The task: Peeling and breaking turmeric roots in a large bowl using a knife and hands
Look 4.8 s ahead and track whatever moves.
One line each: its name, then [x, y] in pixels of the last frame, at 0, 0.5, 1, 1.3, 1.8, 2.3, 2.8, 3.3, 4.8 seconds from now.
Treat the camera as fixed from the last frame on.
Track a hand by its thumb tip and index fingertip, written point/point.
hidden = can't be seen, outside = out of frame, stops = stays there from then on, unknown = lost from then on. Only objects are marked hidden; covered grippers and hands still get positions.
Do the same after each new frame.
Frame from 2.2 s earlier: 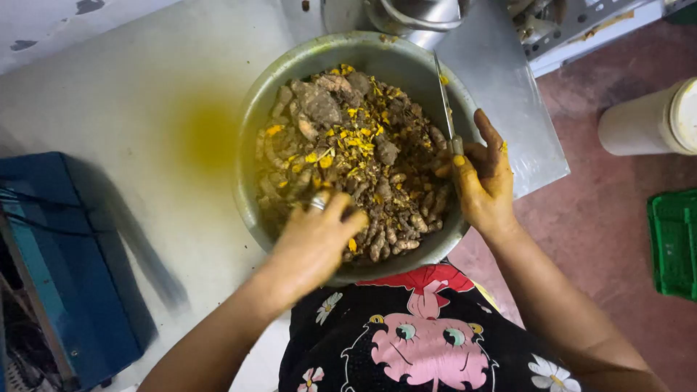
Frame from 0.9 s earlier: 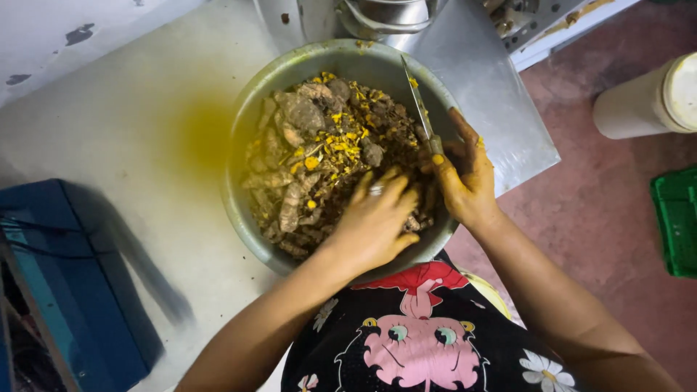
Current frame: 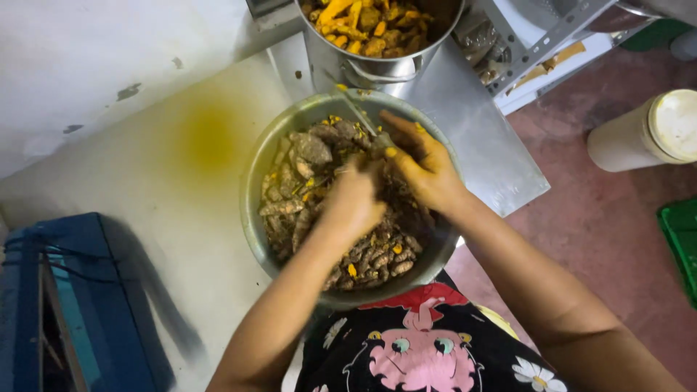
kitchen knife: [376, 135] [359, 149] [383, 122] [369, 150] [395, 160] [387, 156] [402, 146] [390, 157] [389, 148]
left hand: [386, 213]/[378, 172] [319, 157]/[305, 140] [428, 242]/[387, 168] [425, 252]/[425, 212] [380, 237]/[389, 211] [420, 255]/[419, 213] [437, 242]/[438, 213] [377, 240]/[387, 216] [361, 190]/[366, 179]
right hand: [386, 151]/[381, 114] [377, 161]/[360, 147] [401, 132]/[384, 126] [378, 160]/[365, 150] [409, 170]/[394, 161] [402, 165]/[386, 159] [416, 152]/[402, 151] [407, 165]/[390, 159] [407, 152]/[392, 149]

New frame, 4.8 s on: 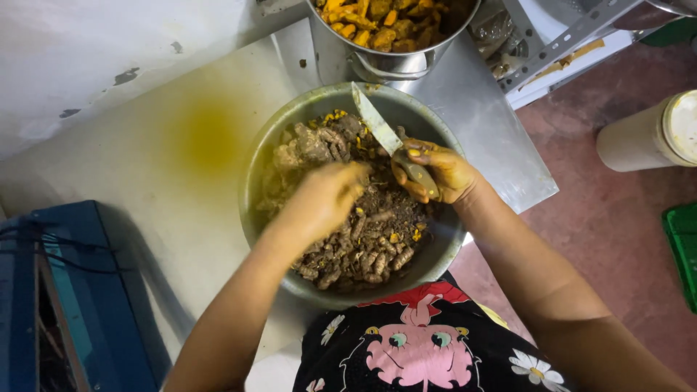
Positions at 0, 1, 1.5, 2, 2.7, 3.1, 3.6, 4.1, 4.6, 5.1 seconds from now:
kitchen knife: [394, 146] [335, 130] [335, 138] [339, 152] [349, 141] [342, 140] [346, 157] [348, 152] [351, 159] [342, 144]
left hand: [364, 189]/[368, 178] [319, 137]/[320, 134] [316, 132]/[321, 128] [321, 134]/[325, 131] [317, 131]/[321, 120] [327, 135]/[331, 124] [321, 134]/[327, 126] [325, 134]/[327, 127] [331, 137]/[330, 128] [324, 136]/[328, 125]
right hand: [412, 151]/[397, 148] [322, 171]/[334, 129] [321, 175]/[342, 140] [328, 177]/[349, 151] [332, 172]/[354, 143] [325, 176]/[346, 137] [334, 171]/[356, 154] [330, 173]/[357, 151] [346, 168]/[360, 166] [327, 182]/[352, 144]

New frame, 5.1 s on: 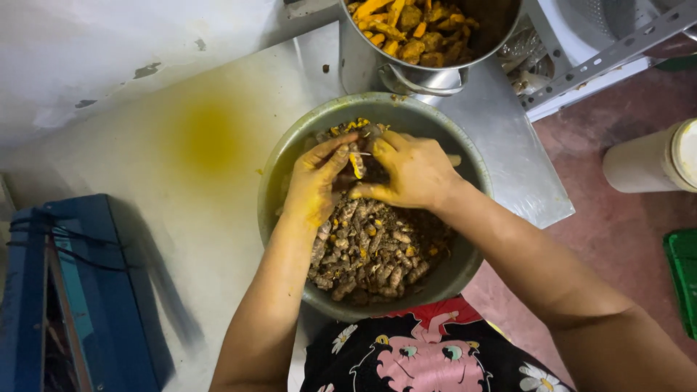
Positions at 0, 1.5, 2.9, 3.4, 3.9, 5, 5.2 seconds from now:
kitchen knife: [368, 155] [370, 158] [370, 182] hidden hidden hidden hidden
left hand: [350, 145]/[354, 134] [359, 151]/[358, 142] [361, 148]/[359, 144] [347, 146]/[356, 133] [361, 181]/[355, 144] [348, 169]/[340, 138] [355, 179]/[351, 151]
right hand: [351, 192]/[377, 155] [352, 193]/[376, 153] [362, 193]/[377, 178] [394, 177]/[395, 173] [373, 186]/[372, 150] [368, 187]/[369, 146] [371, 189]/[367, 147]

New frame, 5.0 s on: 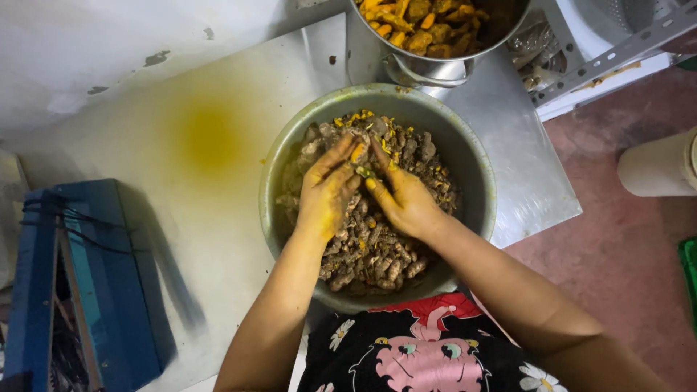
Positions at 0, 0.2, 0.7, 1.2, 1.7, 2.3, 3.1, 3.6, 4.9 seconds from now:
kitchen knife: hidden hidden hidden hidden hidden hidden [418, 198] [415, 181] [417, 153]
small turmeric root: [360, 158] [366, 163] [369, 168] [373, 169] [375, 171] [377, 173] [382, 189] hidden hidden
left hand: [352, 167]/[345, 136] [358, 176]/[356, 148] [367, 178]/[360, 156] [370, 179]/[365, 152] [374, 183]/[364, 159] [379, 187]/[370, 157] [393, 205]/[385, 173] [374, 247]/[340, 204] unknown
right hand: [371, 185]/[373, 144] [374, 187]/[371, 145] [377, 174]/[366, 151] [382, 184]/[374, 157] [379, 172]/[375, 164] [380, 182]/[379, 175] [384, 178]/[387, 174] [383, 169]/[385, 164] [389, 160]/[390, 153]

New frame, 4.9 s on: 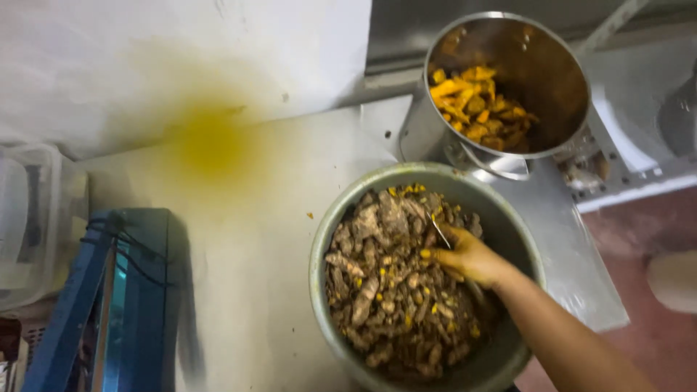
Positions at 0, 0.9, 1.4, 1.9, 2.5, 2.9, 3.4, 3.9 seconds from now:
kitchen knife: [455, 255] hidden hidden hidden [414, 243] [417, 232] [399, 222] hidden
small turmeric root: hidden hidden hidden hidden [380, 208] [379, 216] [371, 221] [366, 207]

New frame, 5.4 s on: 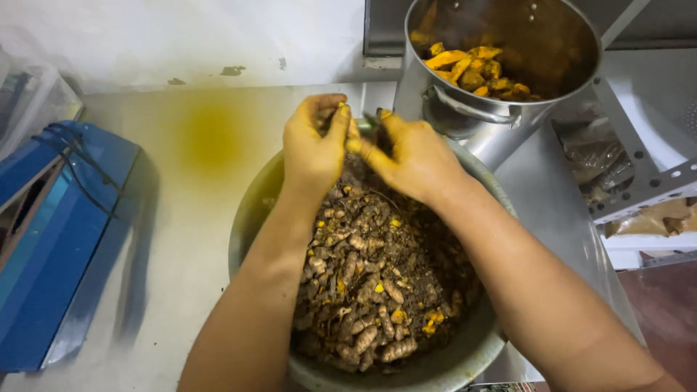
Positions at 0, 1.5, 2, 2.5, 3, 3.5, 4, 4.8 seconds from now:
kitchen knife: [370, 120] [380, 142] [376, 153] [377, 137] [374, 150] [383, 130] [378, 140] [377, 150]
small turmeric root: [352, 127] [368, 157] [364, 157] [365, 144] [367, 139] [368, 127] [367, 138] [366, 137]
left hand: [346, 114]/[345, 105] [365, 140]/[372, 135] [372, 137]/[378, 143] [364, 125]/[371, 131] [367, 126]/[369, 125] [362, 126]/[367, 110] [365, 128]/[375, 121] [365, 126]/[372, 121]
right hand: [351, 144]/[376, 128] [358, 178]/[377, 161] [360, 170]/[380, 157] [356, 165]/[384, 151] [358, 168]/[383, 162] [366, 151]/[396, 148] [359, 165]/[386, 156] [359, 163]/[392, 158]

